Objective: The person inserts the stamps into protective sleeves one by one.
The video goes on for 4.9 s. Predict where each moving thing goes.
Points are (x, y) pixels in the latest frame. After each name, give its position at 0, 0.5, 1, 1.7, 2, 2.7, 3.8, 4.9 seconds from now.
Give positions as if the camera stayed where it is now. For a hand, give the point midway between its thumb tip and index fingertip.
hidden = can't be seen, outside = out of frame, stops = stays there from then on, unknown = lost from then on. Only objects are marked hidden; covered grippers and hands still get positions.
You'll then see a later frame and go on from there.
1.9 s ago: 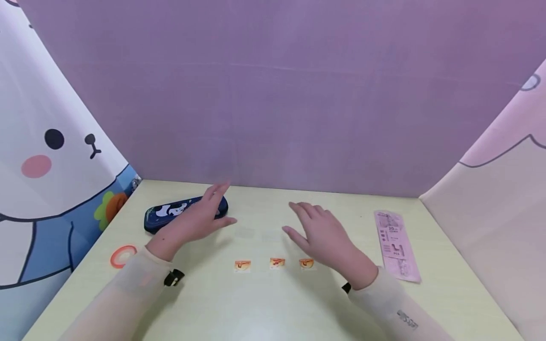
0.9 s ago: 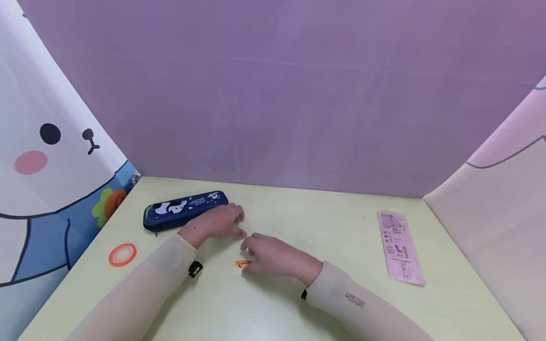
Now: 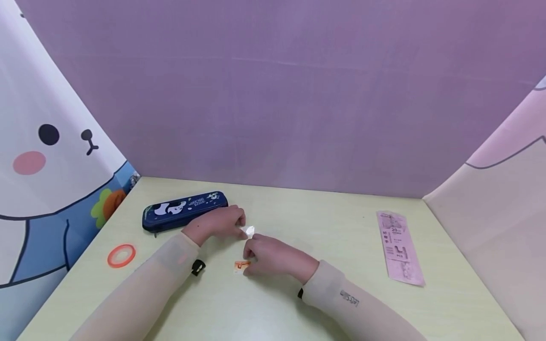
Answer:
orange postage stamp: (241, 266) (241, 267) (241, 267) (240, 268) (240, 269) (239, 271) (240, 268) (273, 217)
right hand: (244, 268) (244, 268) (243, 270) (244, 271) (244, 272) (243, 272) (243, 268) (277, 221)

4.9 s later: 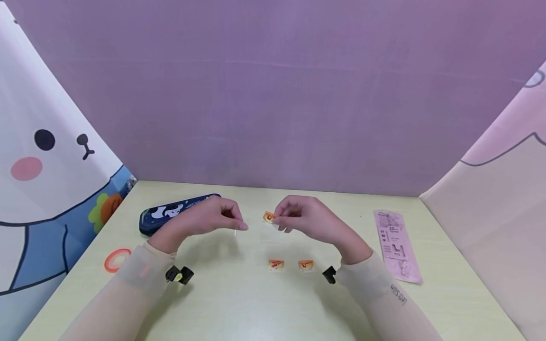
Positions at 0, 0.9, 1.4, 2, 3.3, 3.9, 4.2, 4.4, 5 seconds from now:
orange postage stamp: (270, 218) (269, 214) (268, 215) (267, 219) (265, 226) stops
clear plastic stamp sleeve: (246, 227) (255, 226) (256, 226) (256, 227) (251, 233) stops

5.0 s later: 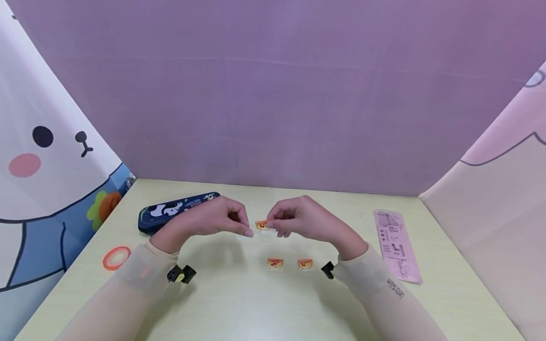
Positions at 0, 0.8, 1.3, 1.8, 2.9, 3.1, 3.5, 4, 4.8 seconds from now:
clear plastic stamp sleeve: (254, 232) (255, 233) (254, 234) (254, 233) (256, 233) (256, 233) (257, 233) (259, 225) (262, 223)

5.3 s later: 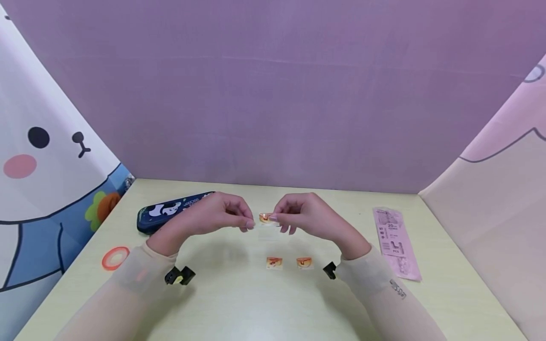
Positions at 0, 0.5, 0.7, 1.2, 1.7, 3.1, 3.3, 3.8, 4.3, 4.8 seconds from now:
orange postage stamp: (266, 219) (265, 219) (265, 220) (265, 221) (264, 220) (247, 219) (242, 226) (236, 239) stops
clear plastic stamp sleeve: (260, 223) (261, 223) (261, 223) (262, 223) (262, 222) (247, 219) (242, 227) (236, 239) stops
left hand: (249, 225) (250, 225) (251, 225) (252, 226) (252, 226) (236, 225) (231, 230) (225, 241) (220, 240) (225, 231)
right hand: (272, 220) (273, 222) (273, 223) (274, 225) (273, 224) (280, 224) (282, 230) (286, 243) stops

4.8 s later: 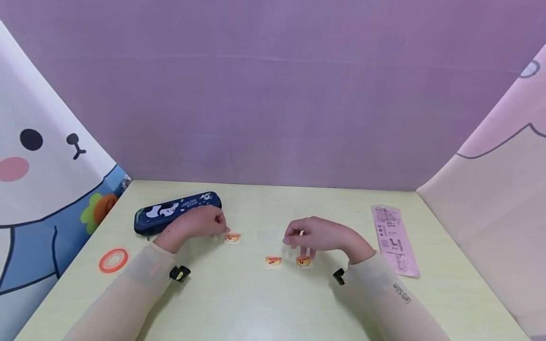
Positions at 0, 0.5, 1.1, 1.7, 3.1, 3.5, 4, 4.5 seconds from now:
left hand: (223, 231) (244, 213) (256, 221) (259, 227) (264, 235) stops
right hand: (285, 244) (278, 241) (272, 250) (274, 257) (275, 263) stops

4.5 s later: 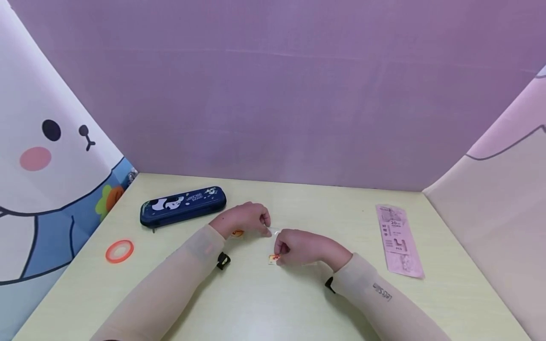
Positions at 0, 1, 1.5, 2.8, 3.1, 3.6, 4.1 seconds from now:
orange postage stamp: (275, 259) (275, 259) (274, 257) (276, 256) (277, 255) (280, 244) (285, 230)
right hand: (276, 261) (276, 262) (276, 261) (276, 260) (277, 257) (280, 250) (283, 236)

